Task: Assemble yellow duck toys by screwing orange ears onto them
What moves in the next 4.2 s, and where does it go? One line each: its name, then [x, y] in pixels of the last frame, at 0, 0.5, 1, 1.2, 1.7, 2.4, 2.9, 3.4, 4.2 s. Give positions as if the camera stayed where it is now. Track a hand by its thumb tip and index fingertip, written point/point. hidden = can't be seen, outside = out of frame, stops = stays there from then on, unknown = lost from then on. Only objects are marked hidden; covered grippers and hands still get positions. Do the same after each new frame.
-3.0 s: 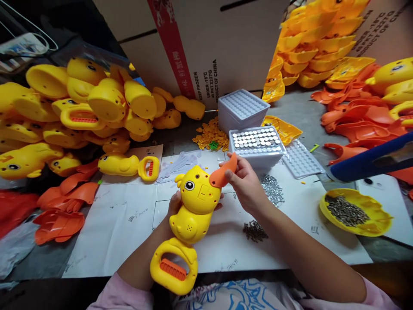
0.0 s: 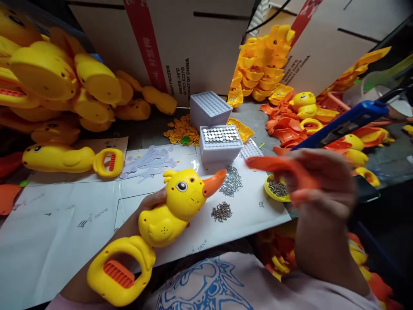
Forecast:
yellow duck toy with handle: [161, 226] [165, 245] [180, 244] [180, 242] [125, 185] [120, 181] [120, 183] [158, 202] [171, 207]
small orange ear piece: [214, 183] hidden hidden hidden [134, 131] [125, 130] [127, 131] [180, 152] [190, 156]
large orange ear piece: [284, 171] [219, 202] [208, 183] [208, 182] [101, 127] [91, 128] [95, 129] [158, 146] [172, 151]
white plastic strip with round end: hidden hidden hidden hidden hidden hidden [166, 172] [189, 172] [209, 177]
left hand: [166, 192]/[193, 195] [190, 226]/[203, 195] [205, 227]/[192, 186] [206, 225]/[195, 190] [89, 154]/[120, 145] [79, 152]/[120, 145] [86, 152]/[121, 144] [142, 166]/[168, 161] [164, 175]/[178, 173]
right hand: [278, 190]/[282, 155] [218, 204]/[207, 193] [202, 184]/[203, 175] [202, 185]/[201, 172] [178, 173]/[173, 170] [175, 179]/[178, 174] [179, 173]/[172, 172] [190, 171]/[185, 175] [195, 173]/[196, 173]

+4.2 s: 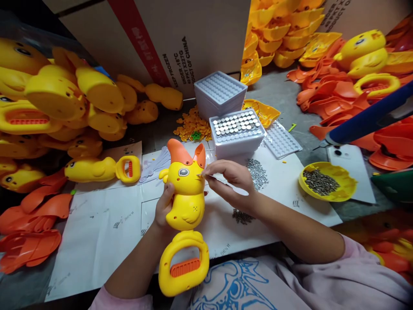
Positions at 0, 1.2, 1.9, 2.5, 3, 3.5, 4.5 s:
yellow duck toy with handle: [186, 214] [190, 216] [187, 218] [196, 219] [194, 216] [197, 215] [206, 227]
small orange ear piece: [200, 156] [198, 155] [198, 154] [195, 152] [200, 152] [211, 159] [215, 174]
large orange ear piece: [179, 152] [180, 154] [176, 154] [173, 159] [177, 157] [192, 158] [191, 177]
white plastic strip with round end: [223, 181] [226, 176] [211, 213] [186, 212] [189, 210] [189, 204] [189, 220]
blue electric screwdriver: [373, 119] [373, 119] [373, 119] [373, 119] [373, 119] outside [360, 171]
left hand: [173, 181]/[191, 175] [175, 186]/[178, 171] [168, 190]/[177, 175] [187, 201]/[182, 180] [183, 199]/[181, 176] [190, 191]/[190, 183] [202, 196]/[178, 161]
right hand: [206, 177]/[207, 177] [206, 178]/[205, 168] [197, 184]/[204, 178] [200, 191]/[210, 176] [215, 181]/[227, 171] outside [304, 198]/[296, 179]

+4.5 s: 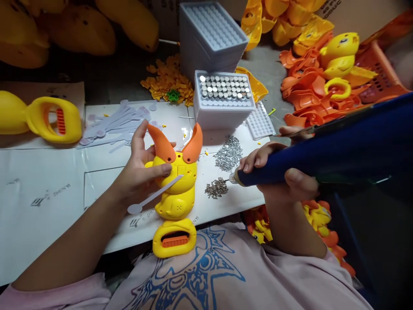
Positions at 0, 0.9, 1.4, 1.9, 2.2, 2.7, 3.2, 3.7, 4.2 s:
small orange ear piece: [193, 145] [184, 145] stops
large orange ear piece: [161, 144] [153, 147] stops
blue electric screwdriver: [336, 151] [308, 146] [292, 143] [294, 142] [294, 144] [289, 155] [302, 132] [313, 111] [297, 96]
left hand: [176, 167]/[145, 122] [172, 164]/[142, 123] [172, 165]/[148, 127] [172, 164]/[148, 127] [172, 165]/[149, 127] [174, 166]/[150, 131] [175, 168]/[152, 133] [172, 163]/[148, 128] [171, 164]/[147, 126]

